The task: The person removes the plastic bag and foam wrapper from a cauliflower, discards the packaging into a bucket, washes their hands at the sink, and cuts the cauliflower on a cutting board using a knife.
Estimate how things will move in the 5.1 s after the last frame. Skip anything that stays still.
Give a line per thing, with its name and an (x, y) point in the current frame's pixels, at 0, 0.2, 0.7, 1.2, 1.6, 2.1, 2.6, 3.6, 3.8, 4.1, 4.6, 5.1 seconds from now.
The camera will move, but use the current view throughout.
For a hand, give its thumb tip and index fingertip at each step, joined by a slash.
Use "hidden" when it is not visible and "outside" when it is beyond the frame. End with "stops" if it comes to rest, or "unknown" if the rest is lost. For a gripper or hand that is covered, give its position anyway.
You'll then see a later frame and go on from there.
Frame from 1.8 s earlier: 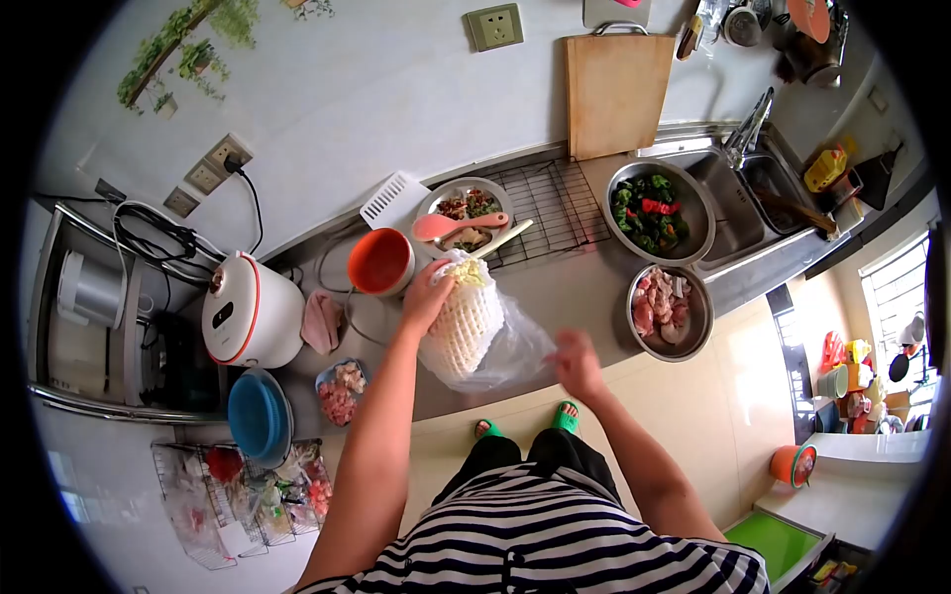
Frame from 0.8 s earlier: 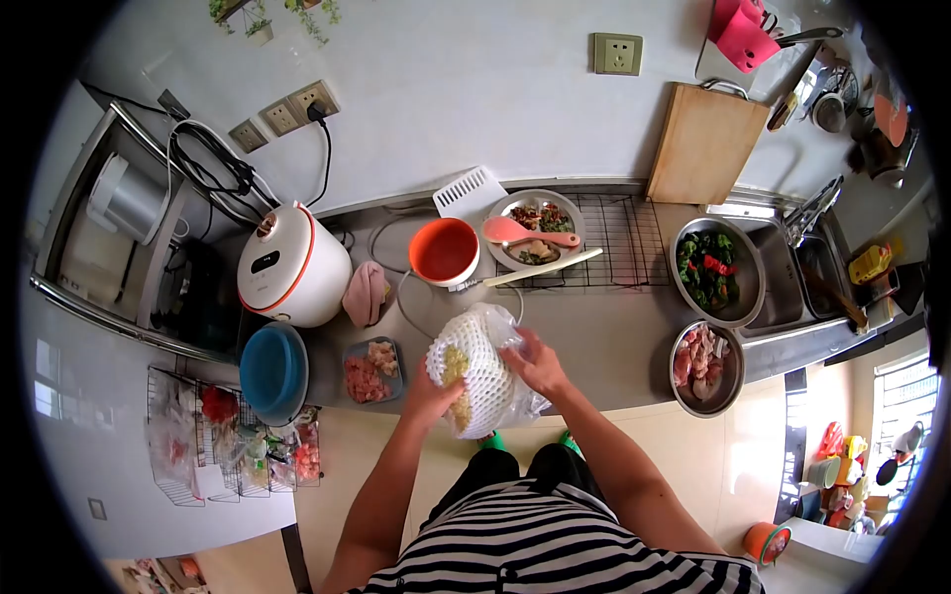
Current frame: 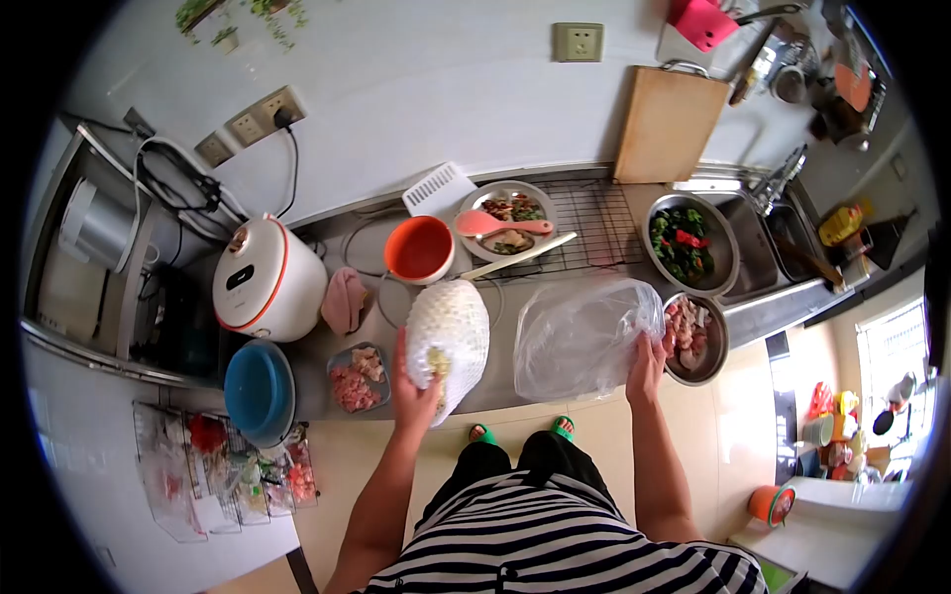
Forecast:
cauliflower: (447, 339) (500, 344) (517, 359) (527, 364) stops
clear plastic bag: (585, 339) (623, 351) (690, 409) (764, 446) (803, 431) (836, 417) (854, 421) (897, 382) (894, 380) (901, 379) (906, 379) (909, 378)
white foam net wrapper: (449, 339) (501, 342) (518, 357) (525, 364) stops
left hand: (439, 373)/(406, 332) (503, 383)/(501, 339) (526, 420)/(532, 378) (755, 436)/(749, 427) (819, 408)/(816, 420) (857, 380)/(857, 388) (871, 391)/(867, 394) (902, 373)/(904, 356) (902, 382)/(899, 380) (905, 380)/(904, 381) (913, 372)/(912, 378) (918, 371)/(921, 372)
right hand: (642, 333)/(636, 328) (679, 358)/(674, 343) (754, 445)/(750, 421) (820, 479)/(818, 461) (833, 463)/(829, 452) (853, 450)/(850, 448) (889, 445)/(885, 444) (910, 386)/(912, 381) (913, 373)/(915, 371) stops

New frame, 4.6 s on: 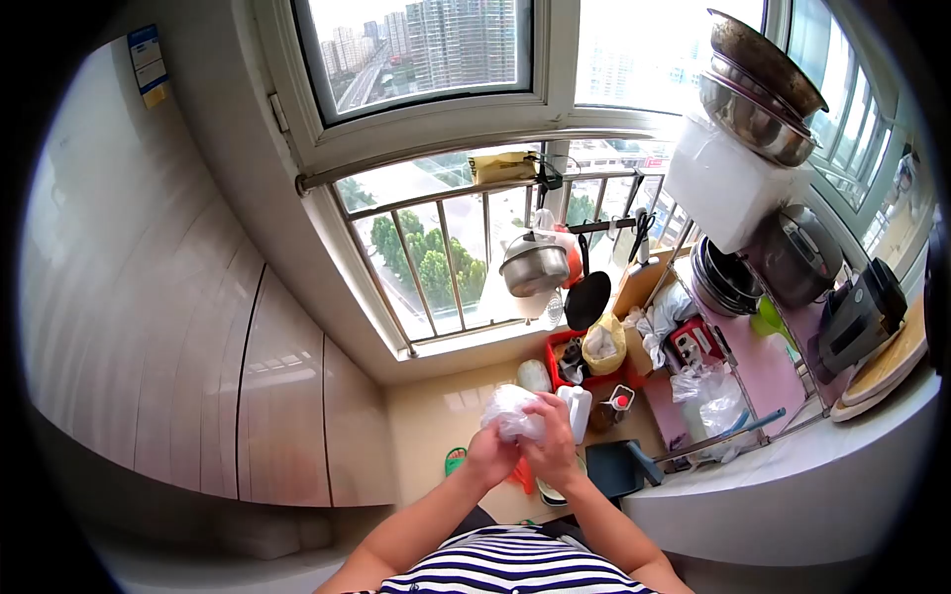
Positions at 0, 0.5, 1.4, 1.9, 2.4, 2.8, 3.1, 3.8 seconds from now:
clear plastic bag: (514, 413) (519, 328) (537, 227) (550, 238) (550, 240) (550, 240) hidden hidden
left hand: (503, 415)/(522, 407) (506, 317)/(514, 289) (517, 216)/(513, 200) (537, 222)/(532, 221) (537, 232)/(534, 215) (580, 484)/(598, 472) outside unknown
right hand: (524, 436)/(529, 409) (524, 314)/(523, 304) (543, 307)/(554, 299) (542, 350)/(545, 345) (567, 386)/(570, 383) (630, 546)/(634, 541) outside unknown

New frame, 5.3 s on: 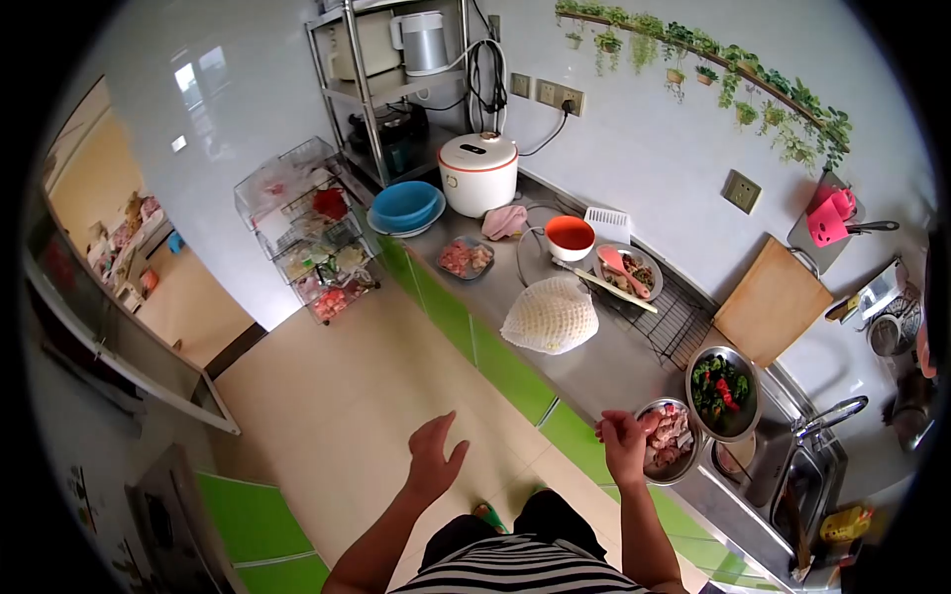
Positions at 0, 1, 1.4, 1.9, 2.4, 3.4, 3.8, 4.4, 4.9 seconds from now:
white foam net wrapper: (551, 315) (552, 307) (555, 310) (555, 292) (545, 309) (545, 319) (554, 325) (577, 325) (607, 331)
left hand: (466, 446)/(453, 416) (509, 317)/(513, 309) (519, 299)/(525, 304) (533, 302)/(544, 291) (492, 268)/(493, 265) (543, 295)/(544, 279) (538, 293)/(542, 287) (524, 285)/(527, 285) (528, 290)/(533, 273)
right hand: (608, 422)/(606, 416) (560, 330)/(557, 305) (576, 317)/(577, 309) (559, 302)/(557, 290) (626, 310)/(624, 307) (556, 291)/(560, 291) (566, 277)/(567, 273) (628, 286)/(634, 287) (656, 338)/(657, 345)

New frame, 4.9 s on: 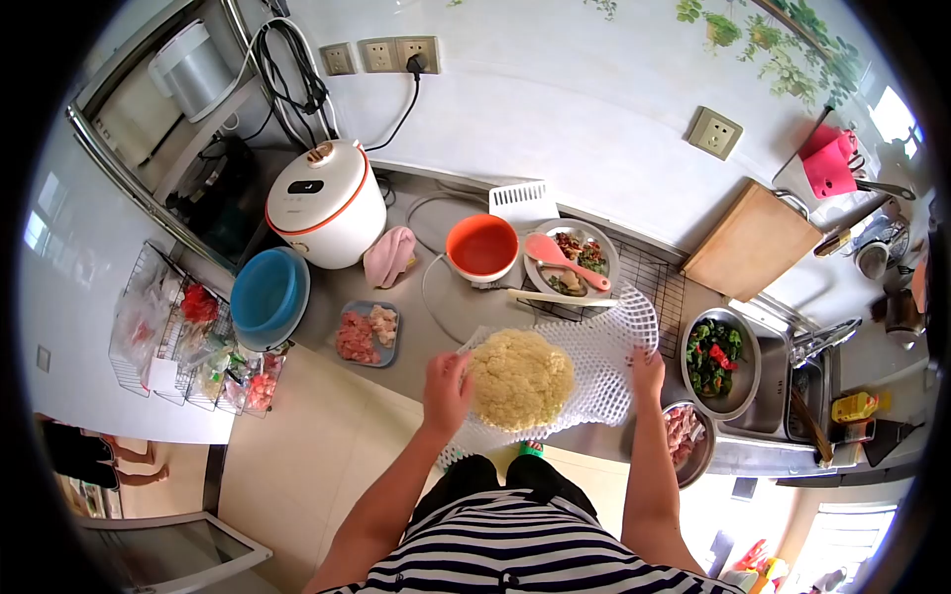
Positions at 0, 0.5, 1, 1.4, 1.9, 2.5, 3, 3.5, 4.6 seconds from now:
cauliflower: (519, 380) (517, 378) (497, 385) (446, 377) (420, 358) (467, 348) (471, 328) stops
white foam net wrapper: (582, 371) (559, 360) (561, 364) (574, 387) (590, 371) (586, 360) (586, 360) (580, 366) (566, 484)
left hand: (470, 377)/(466, 354) (502, 374)/(466, 359) (472, 373)/(490, 373) (421, 360)/(452, 353) (386, 345)/(416, 337) (446, 348)/(443, 350) (450, 318)/(428, 316) (492, 390)/(487, 383) (535, 505)/(537, 485)
right hand: (641, 349)/(642, 351) (573, 363)/(569, 366) (564, 367)/(558, 355) (659, 372)/(651, 373) (654, 370)/(667, 362) (492, 376)/(506, 353) (503, 368)/(516, 346) (612, 377)/(640, 353) (572, 522)/(585, 497)

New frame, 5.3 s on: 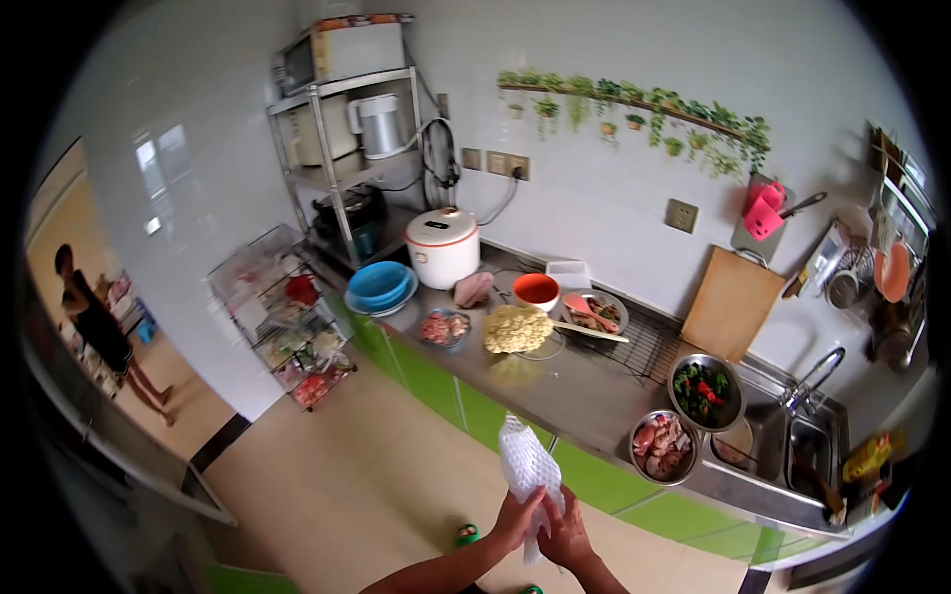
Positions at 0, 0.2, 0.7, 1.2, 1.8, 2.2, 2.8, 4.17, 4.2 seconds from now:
white foam net wrapper: (529, 475) (482, 495) (383, 509) (357, 517) (373, 514) (391, 511) (388, 516) (582, 572) (592, 574)
left hand: (542, 490)/(537, 478) (488, 506)/(483, 492) (379, 511)/(372, 496) (350, 512)/(349, 501) (368, 515)/(370, 500) (390, 513)/(390, 502) (386, 514)/(384, 500) (586, 575)/(580, 556) (595, 576)/(589, 557)
right hand: (546, 525)/(547, 490) (506, 556)/(505, 516) (449, 520)/(521, 500) (343, 542)/outside unknown

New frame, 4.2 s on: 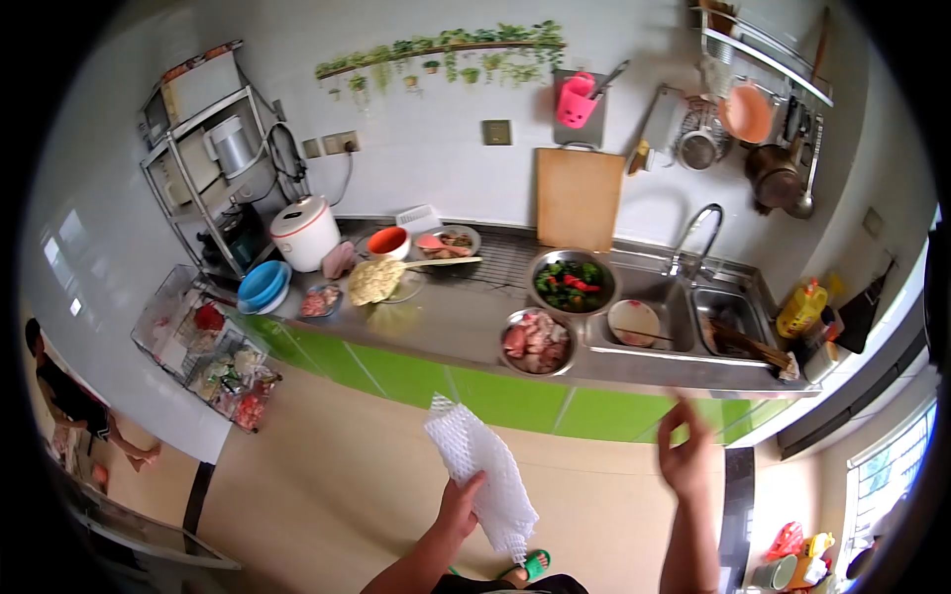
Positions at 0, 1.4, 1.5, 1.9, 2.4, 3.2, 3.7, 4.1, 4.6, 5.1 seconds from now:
white foam net wrapper: (483, 475) (741, 582) outside outside outside outside hidden hidden hidden hidden
left hand: (483, 476)/(478, 460) (746, 554)/(762, 557) (751, 565)/(763, 567) outside (723, 591)/(722, 590) (775, 572)/(777, 565) (731, 518)/(737, 504) (585, 474)/(578, 459) (530, 386)/(515, 388) (514, 372)/(504, 367)
right hand: (668, 423)/(672, 387) (745, 581)/(737, 585) outside outside outside outside (740, 545)/(737, 541) (649, 465)/(643, 459) (606, 352)/(600, 347) (566, 348)/(559, 349)

